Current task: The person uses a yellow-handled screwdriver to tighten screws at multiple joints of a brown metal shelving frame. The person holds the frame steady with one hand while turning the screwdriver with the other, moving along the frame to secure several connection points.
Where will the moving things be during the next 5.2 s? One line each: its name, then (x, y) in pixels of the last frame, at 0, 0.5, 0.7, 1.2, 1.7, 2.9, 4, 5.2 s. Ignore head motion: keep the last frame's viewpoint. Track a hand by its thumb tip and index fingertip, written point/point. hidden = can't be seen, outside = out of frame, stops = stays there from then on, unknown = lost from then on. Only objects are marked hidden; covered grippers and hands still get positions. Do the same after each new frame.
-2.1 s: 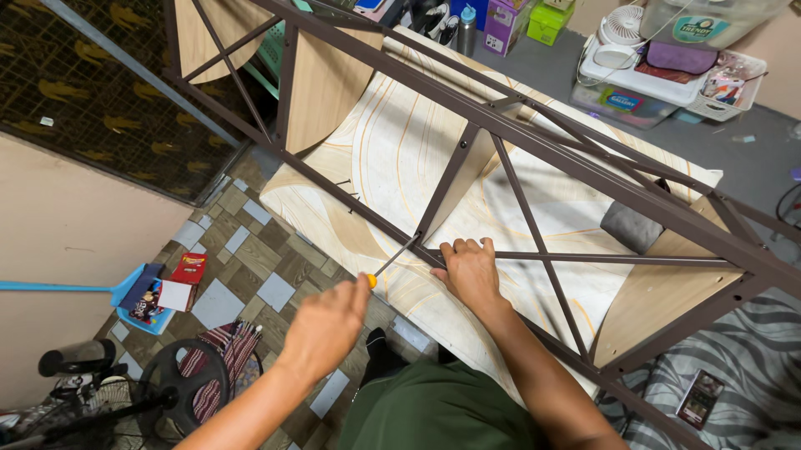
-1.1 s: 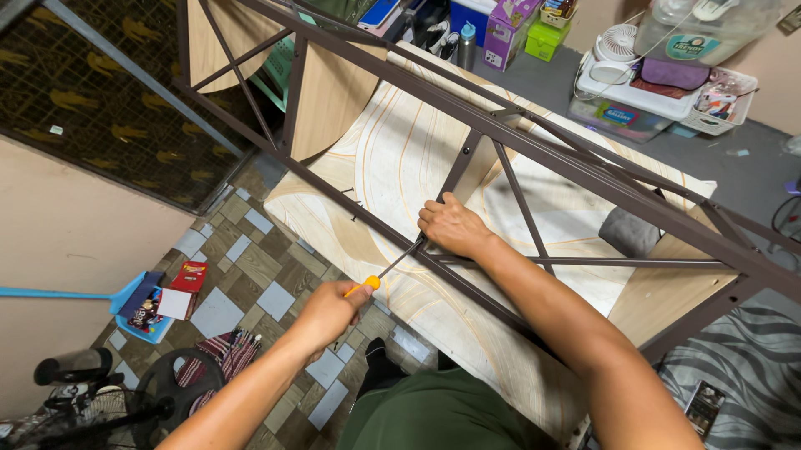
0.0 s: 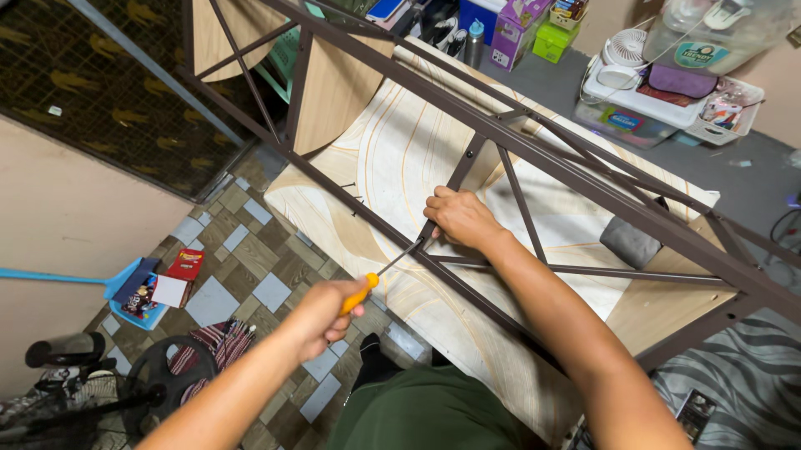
yellow-handled screwdriver: (372, 280) (376, 285) (375, 281) (376, 282) (377, 278) (377, 279) (378, 282) (347, 250)
left hand: (369, 290)/(368, 296) (376, 295)/(371, 286) (370, 287)/(375, 292) (368, 279)/(374, 300) (370, 278)/(379, 298) (371, 289)/(368, 294) (375, 286)/(376, 290) (339, 276)/(336, 246)
right hand: (434, 237)/(438, 221) (432, 236)/(436, 221) (433, 235)/(437, 220) (434, 232)/(437, 216) (433, 232)/(438, 217) (434, 235)/(438, 219) (432, 235)/(437, 218) (451, 179)/(483, 176)

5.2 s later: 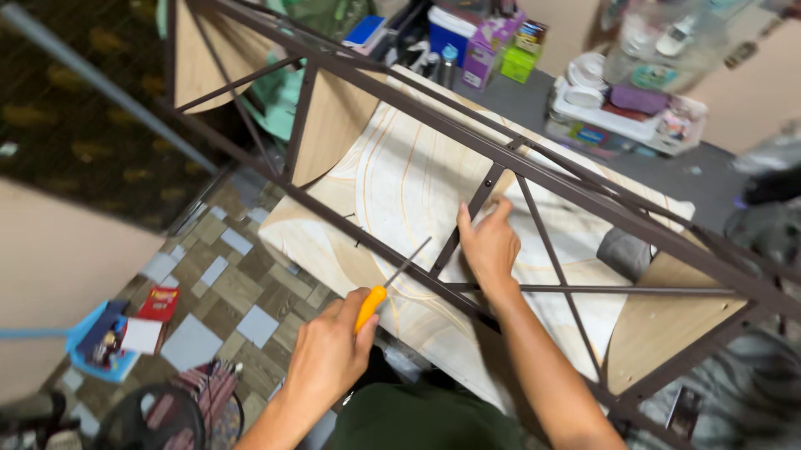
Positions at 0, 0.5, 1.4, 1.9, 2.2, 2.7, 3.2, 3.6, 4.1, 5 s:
yellow-handled screwdriver: (379, 292) (371, 193) outside outside (513, 47) (539, 41) (550, 30) (556, 41) (555, 24) outside
left hand: (374, 320)/(367, 289) (362, 220)/(350, 194) outside outside outside outside outside outside/(594, 2) outside outside
right hand: (464, 208)/(494, 203) (468, 186)/(490, 192) (502, 139)/(516, 141) (507, 151)/(514, 159) (470, 162)/(492, 174) (480, 149)/(489, 163) (485, 139)/(485, 158) (482, 135)/(485, 153) (482, 131)/(485, 150) (467, 171)/(483, 175)

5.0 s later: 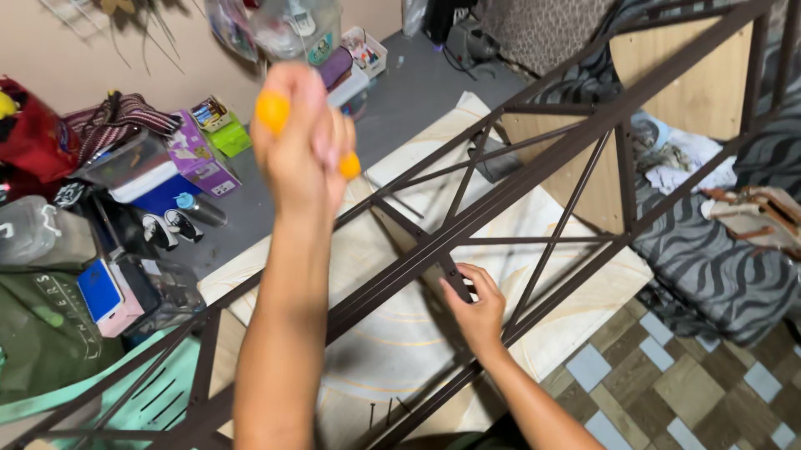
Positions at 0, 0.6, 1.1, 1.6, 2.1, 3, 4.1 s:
yellow-handled screwdriver: (348, 164) outside (300, 144) (315, 142) (310, 155) (453, 380) (553, 329)
left hand: (306, 97)/(308, 116) (486, 333)/(467, 347) (258, 74)/(269, 99) (297, 84)/(298, 102) (309, 82)/(309, 109) (471, 432)/(438, 413) (583, 379)/(577, 345)
right hand: (445, 282)/(456, 268) (453, 284)/(463, 271) (400, 219)/(403, 202) (386, 225)/(404, 211) (401, 252)/(413, 242) (433, 272)/(446, 259) (445, 260)/(445, 245)

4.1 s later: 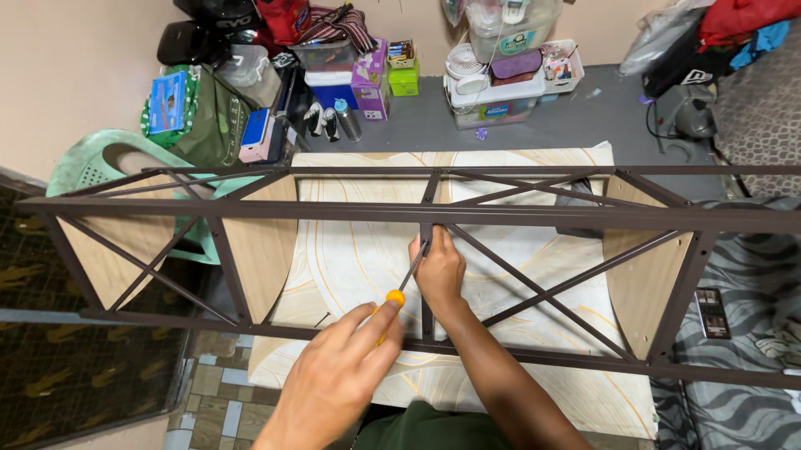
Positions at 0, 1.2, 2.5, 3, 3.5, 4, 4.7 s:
yellow-handled screwdriver: (396, 300) (419, 308) (416, 296) (379, 316) (383, 317) (387, 307) (398, 300)
left hand: (385, 351)/(396, 320) (414, 324)/(409, 342) (437, 326)/(416, 313) (384, 328)/(382, 338) (396, 342)/(387, 343) (414, 323)/(385, 319) (416, 335)/(390, 308)
right hand: (420, 233)/(430, 223) (418, 236)/(427, 237) (419, 244)/(437, 245) (409, 203)/(426, 196) (415, 212)/(434, 205) (408, 202)/(434, 198) (426, 233)/(428, 215)

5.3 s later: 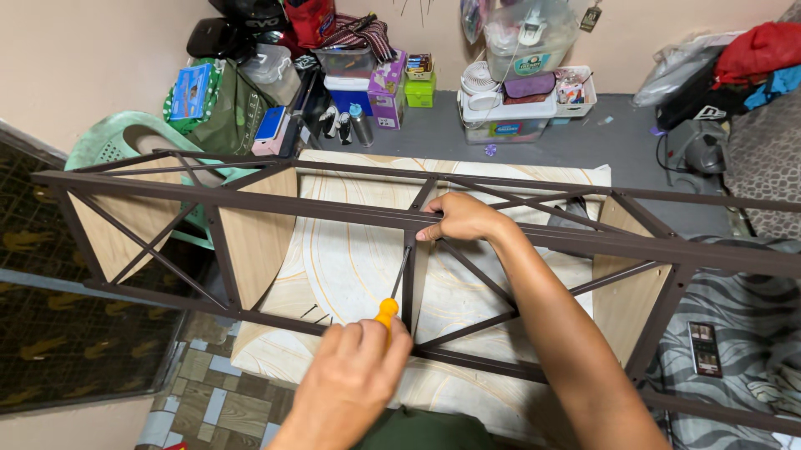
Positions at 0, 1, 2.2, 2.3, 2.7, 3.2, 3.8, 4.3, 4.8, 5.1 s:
yellow-handled screwdriver: (388, 309) (426, 88) (416, 112) (420, 111) (422, 81) (419, 126) (420, 129) (418, 126) (418, 141) (431, 93)
left hand: (388, 348)/(394, 321) (445, 64)/(426, 64) (426, 84)/(403, 90) (433, 81)/(415, 84) (441, 56)/(425, 48) (442, 38)/(446, 55) (430, 40)/(434, 64) (429, 37)/(433, 61) (436, 41)/(427, 53) (450, 52)/(439, 60)
right hand: (420, 242)/(425, 226) (427, 244)/(426, 222) (426, 246)/(428, 213) (424, 246)/(422, 206) (426, 246)/(424, 208) (425, 245)/(422, 208) (430, 244)/(429, 231) stops

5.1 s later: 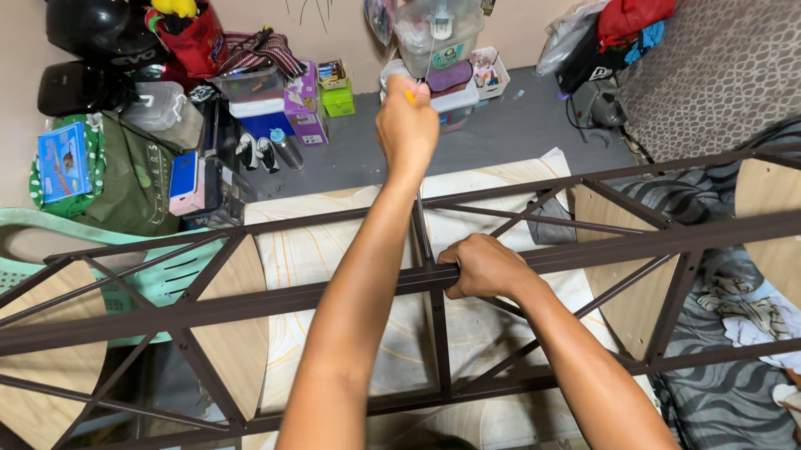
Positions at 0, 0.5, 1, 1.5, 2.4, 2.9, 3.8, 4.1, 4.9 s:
yellow-handled screwdriver: (413, 125) (423, 172) (416, 161) (420, 162) outside outside outside outside outside
black screw: hidden hidden hidden hidden (345, 443) (351, 423) (513, 434) outside (740, 402)
left hand: (427, 78)/(413, 88) (440, 70)/(442, 100) (425, 70)/(418, 91) (447, 98)/(433, 113) outside outside outside outside outside
right hand: (456, 290)/(451, 276) (455, 291)/(450, 275) (456, 291)/(451, 274) (452, 291)/(447, 275) (455, 305)/(433, 248) (352, 435)/(366, 402) (509, 425)/(498, 411) outside/(624, 436) (723, 392)/(698, 381)

